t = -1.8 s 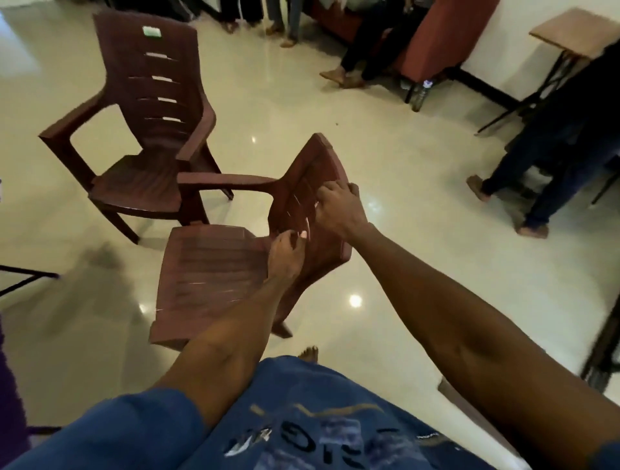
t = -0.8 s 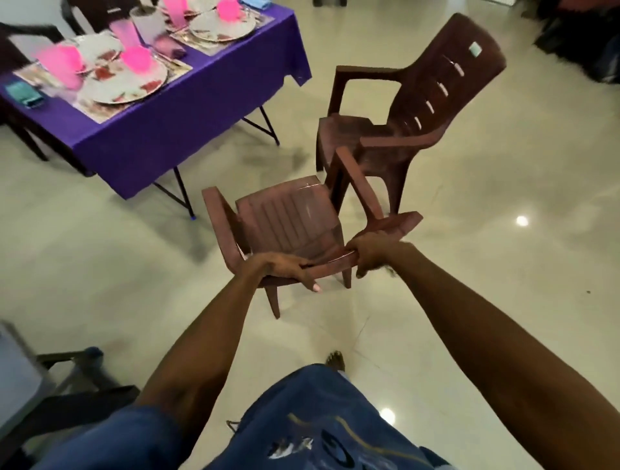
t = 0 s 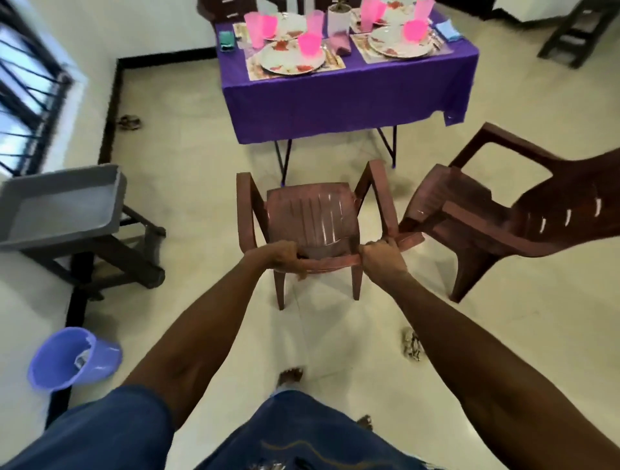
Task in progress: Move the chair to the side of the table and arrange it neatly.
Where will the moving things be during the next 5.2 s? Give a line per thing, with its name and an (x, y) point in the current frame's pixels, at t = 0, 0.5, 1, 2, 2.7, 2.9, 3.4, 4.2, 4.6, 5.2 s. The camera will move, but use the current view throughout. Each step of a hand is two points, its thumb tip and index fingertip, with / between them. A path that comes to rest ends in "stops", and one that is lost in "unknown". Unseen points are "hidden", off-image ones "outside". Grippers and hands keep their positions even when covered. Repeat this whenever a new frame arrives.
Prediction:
maroon plastic armchair: (315, 228) (315, 211) (310, 187) (308, 179) (301, 188) stops
maroon plastic armchair: (504, 213) (504, 213) (504, 213) (504, 213) (504, 213) (507, 206) (486, 208) (489, 213) (461, 202) (436, 171)
left hand: (306, 278)/(307, 271) (304, 232)/(300, 235) (306, 188)/(300, 191) (347, 198)/(337, 170) outside outside outside outside (564, 215)/(551, 208) (489, 162)/(483, 161)
right hand: (368, 256)/(363, 255) (375, 223)/(367, 223) (368, 179)/(358, 177) (383, 183)/(386, 158) outside outside outside outside outside/(619, 194) (559, 150)/(549, 153)

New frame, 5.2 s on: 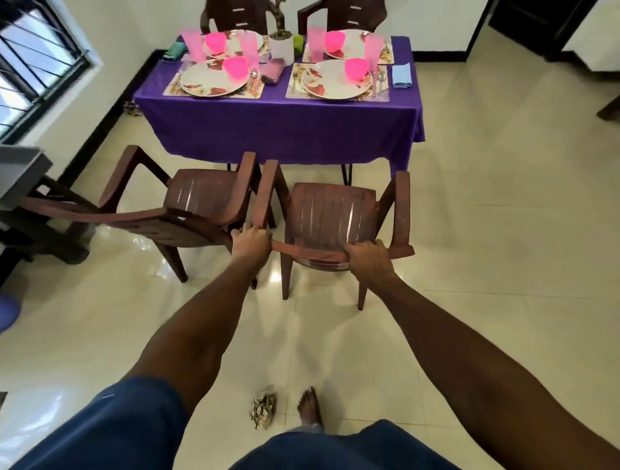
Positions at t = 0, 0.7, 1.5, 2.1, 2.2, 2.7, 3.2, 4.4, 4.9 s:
left hand: (269, 244)/(271, 241) (279, 230)/(280, 228) (356, 188)/(339, 212) (477, 199)/(472, 202) (483, 196)/(478, 201) (490, 129)/(486, 133) (483, 76)/(479, 80) outside outside
right hand: (353, 253)/(349, 252) (364, 243)/(363, 235) (375, 203)/(383, 217) (513, 202)/(510, 204) (519, 199)/(515, 200) (517, 133)/(513, 136) (509, 72)/(506, 76) outside outside

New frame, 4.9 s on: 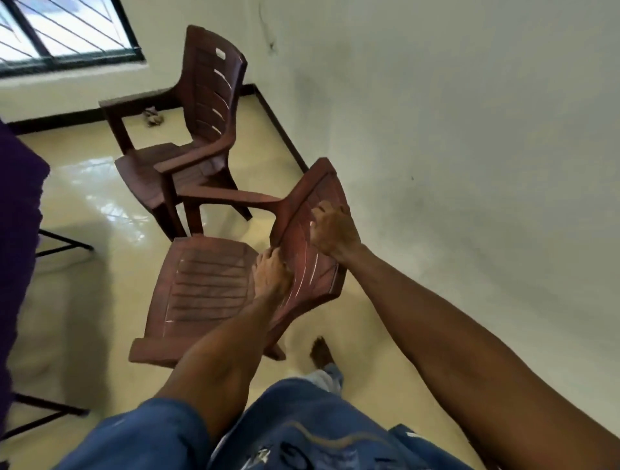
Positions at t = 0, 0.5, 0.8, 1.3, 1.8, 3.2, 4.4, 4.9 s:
maroon plastic armchair: (252, 276) (254, 282) (251, 286) (249, 273) (237, 273) (158, 290) stops
left hand: (286, 265)/(282, 251) (279, 235)/(270, 233) (285, 243)/(281, 251) (326, 221)/(320, 251) (304, 228)/(311, 260) (198, 226)/(221, 241) (185, 151)/(187, 157) (202, 78)/(200, 88)
right hand: (316, 224)/(316, 220) (295, 201)/(296, 201) (307, 232)/(302, 236) (311, 211)/(316, 208) (304, 191)/(311, 198) (194, 185)/(209, 190) (192, 134)/(182, 137) (192, 57)/(184, 60)

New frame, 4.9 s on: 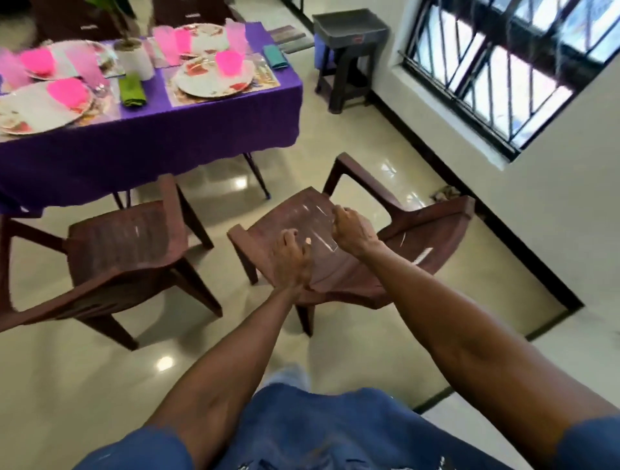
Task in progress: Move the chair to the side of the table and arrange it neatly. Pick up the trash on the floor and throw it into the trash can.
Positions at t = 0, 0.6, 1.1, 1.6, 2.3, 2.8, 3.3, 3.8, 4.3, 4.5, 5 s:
maroon plastic armchair: (344, 247) (331, 262) (316, 249) (319, 246) (279, 222) (265, 211) (266, 213) (259, 214) stops
left hand: (305, 246)/(299, 247) (370, 236)/(357, 234) (388, 265)/(374, 272) (409, 246)/(397, 272) (300, 215)/(293, 236) (256, 198)/(253, 219) (257, 199)/(255, 219) (277, 174)/(275, 193) (437, 167)/(426, 179) (459, 177)/(448, 181) (471, 148)/(464, 150)
right hand: (337, 222)/(334, 214) (400, 236)/(395, 238) (415, 250)/(408, 249) (432, 229)/(439, 241) (337, 209)/(348, 224) (294, 200)/(304, 214) (294, 200)/(305, 213) (309, 182)/(315, 191) (458, 175)/(454, 178) (488, 182)/(486, 185) (505, 150)/(501, 154)

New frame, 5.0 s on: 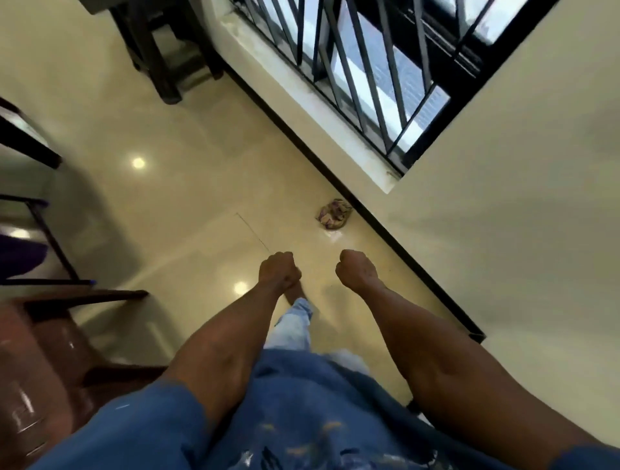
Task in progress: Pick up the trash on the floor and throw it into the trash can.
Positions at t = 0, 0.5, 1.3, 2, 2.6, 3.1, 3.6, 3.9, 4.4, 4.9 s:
crumpled tan and purple paper: (333, 214) (333, 214) (329, 216) (241, 161) (145, 77) (65, 41) outside outside outside outside
left hand: (294, 268)/(288, 264) (305, 214)/(300, 214) (304, 223)/(301, 223) (210, 151)/(212, 157) (81, 64)/(86, 72) outside outside outside outside outside
right hand: (346, 266)/(343, 267) (339, 217)/(345, 213) (327, 209)/(340, 206) (246, 137)/(249, 133) (124, 22)/(130, 20) outside outside outside outside outside

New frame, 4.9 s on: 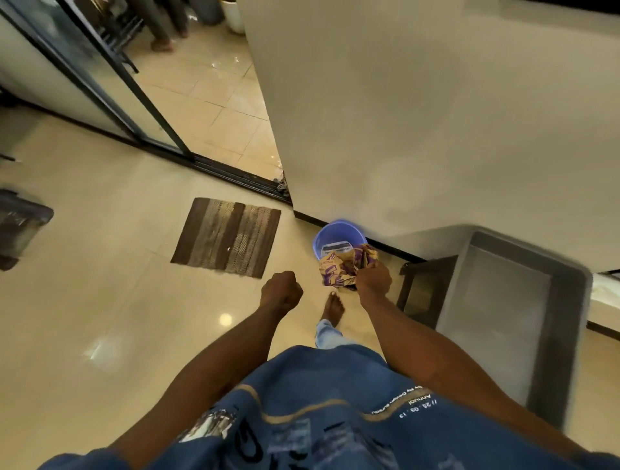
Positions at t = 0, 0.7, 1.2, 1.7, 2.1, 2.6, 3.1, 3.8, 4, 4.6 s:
left hand: (293, 283)/(291, 285) (299, 236)/(298, 239) (282, 264)/(283, 266) (200, 412)/(203, 408) outside outside outside outside outside outside
right hand: (370, 266)/(368, 267) (337, 247)/(339, 249) (293, 306)/(309, 304) outside/(158, 462) outside outside outside outside outside outside

